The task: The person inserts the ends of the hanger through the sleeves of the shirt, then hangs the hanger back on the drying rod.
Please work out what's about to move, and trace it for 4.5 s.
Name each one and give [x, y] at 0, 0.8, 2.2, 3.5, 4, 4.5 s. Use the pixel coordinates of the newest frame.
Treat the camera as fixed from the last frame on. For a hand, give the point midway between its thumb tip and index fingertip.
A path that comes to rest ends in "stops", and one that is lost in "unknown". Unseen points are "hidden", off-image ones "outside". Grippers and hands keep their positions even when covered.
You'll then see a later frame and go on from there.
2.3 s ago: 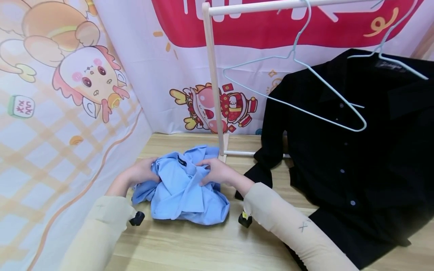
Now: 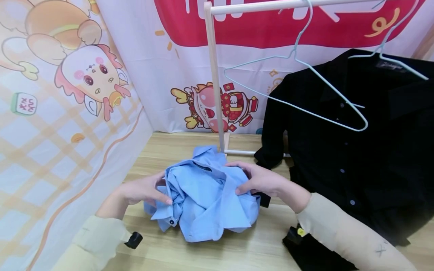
light blue shirt: [205, 196] [263, 209] [251, 200] [252, 196] [258, 186] [258, 193]
left hand: [173, 184] [215, 192] [218, 174] [220, 169] [218, 148] [223, 159]
right hand: [226, 178] [288, 176] [284, 180] [292, 176] [318, 148] [310, 160]

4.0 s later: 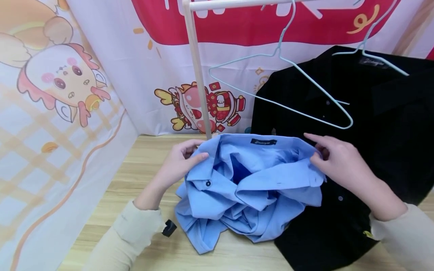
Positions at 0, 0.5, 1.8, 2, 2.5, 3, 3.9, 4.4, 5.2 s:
light blue shirt: [248, 188] [247, 195] [243, 183] [243, 185] [242, 192] [243, 192] [254, 174] [255, 190] [256, 191]
left hand: [205, 150] [211, 162] [183, 134] [190, 140] [199, 152] [202, 171] [178, 142] [192, 160] [205, 161]
right hand: [306, 146] [298, 159] [310, 145] [306, 150] [296, 177] [298, 177] [335, 147] [321, 160] [313, 165]

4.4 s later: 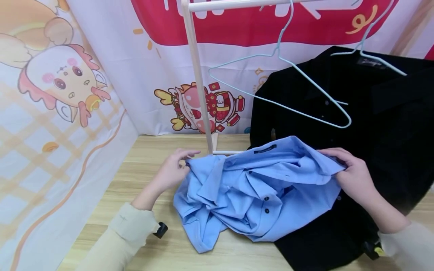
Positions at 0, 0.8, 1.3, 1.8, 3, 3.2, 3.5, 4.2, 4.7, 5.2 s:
light blue shirt: [254, 190] [255, 191] [249, 188] [248, 186] [248, 189] [248, 193] [250, 193] [251, 188] [250, 181] [250, 188]
left hand: [191, 160] [204, 161] [192, 147] [184, 139] [190, 154] [195, 161] [197, 156] [200, 155] [187, 141] [196, 152]
right hand: [319, 159] [312, 165] [295, 173] [296, 159] [307, 157] [304, 164] [313, 170] [313, 160] [319, 150] [309, 159]

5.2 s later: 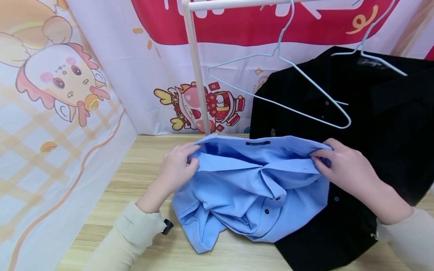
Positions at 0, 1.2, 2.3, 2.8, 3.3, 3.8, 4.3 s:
left hand: [196, 152] [194, 155] [201, 156] [213, 174] [208, 178] [188, 145] [186, 143]
right hand: [309, 159] [324, 156] [332, 151] [327, 148] [325, 149] [326, 145] [316, 155]

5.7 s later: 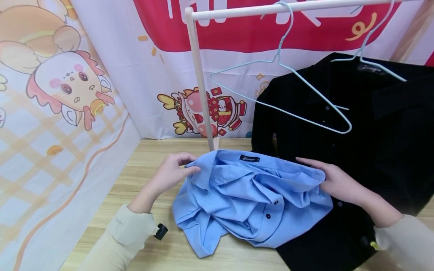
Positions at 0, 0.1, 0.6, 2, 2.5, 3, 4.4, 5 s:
light blue shirt: [251, 199] [252, 197] [256, 188] [248, 197] [258, 189] [252, 197] [259, 192] [255, 199]
left hand: [196, 165] [195, 164] [189, 150] [187, 150] [186, 147] [186, 149] [183, 141] [187, 148]
right hand: [299, 170] [304, 168] [323, 150] [287, 173] unknown

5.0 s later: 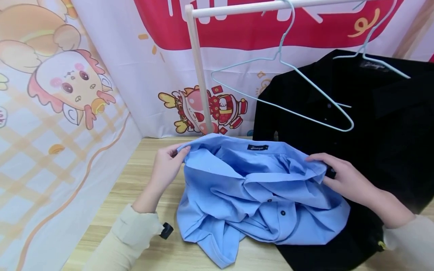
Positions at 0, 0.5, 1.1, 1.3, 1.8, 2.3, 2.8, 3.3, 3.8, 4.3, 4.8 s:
light blue wire hanger: [280, 62] [280, 62] [280, 62] [280, 62] [280, 62] [280, 61] [289, 56] [306, 54] [326, 67] [325, 99] [326, 124]
right hand: [309, 168] [304, 175] [305, 148] [314, 127] [324, 90] [315, 91] [323, 89] [340, 92] [363, 106] [367, 131] [372, 149]

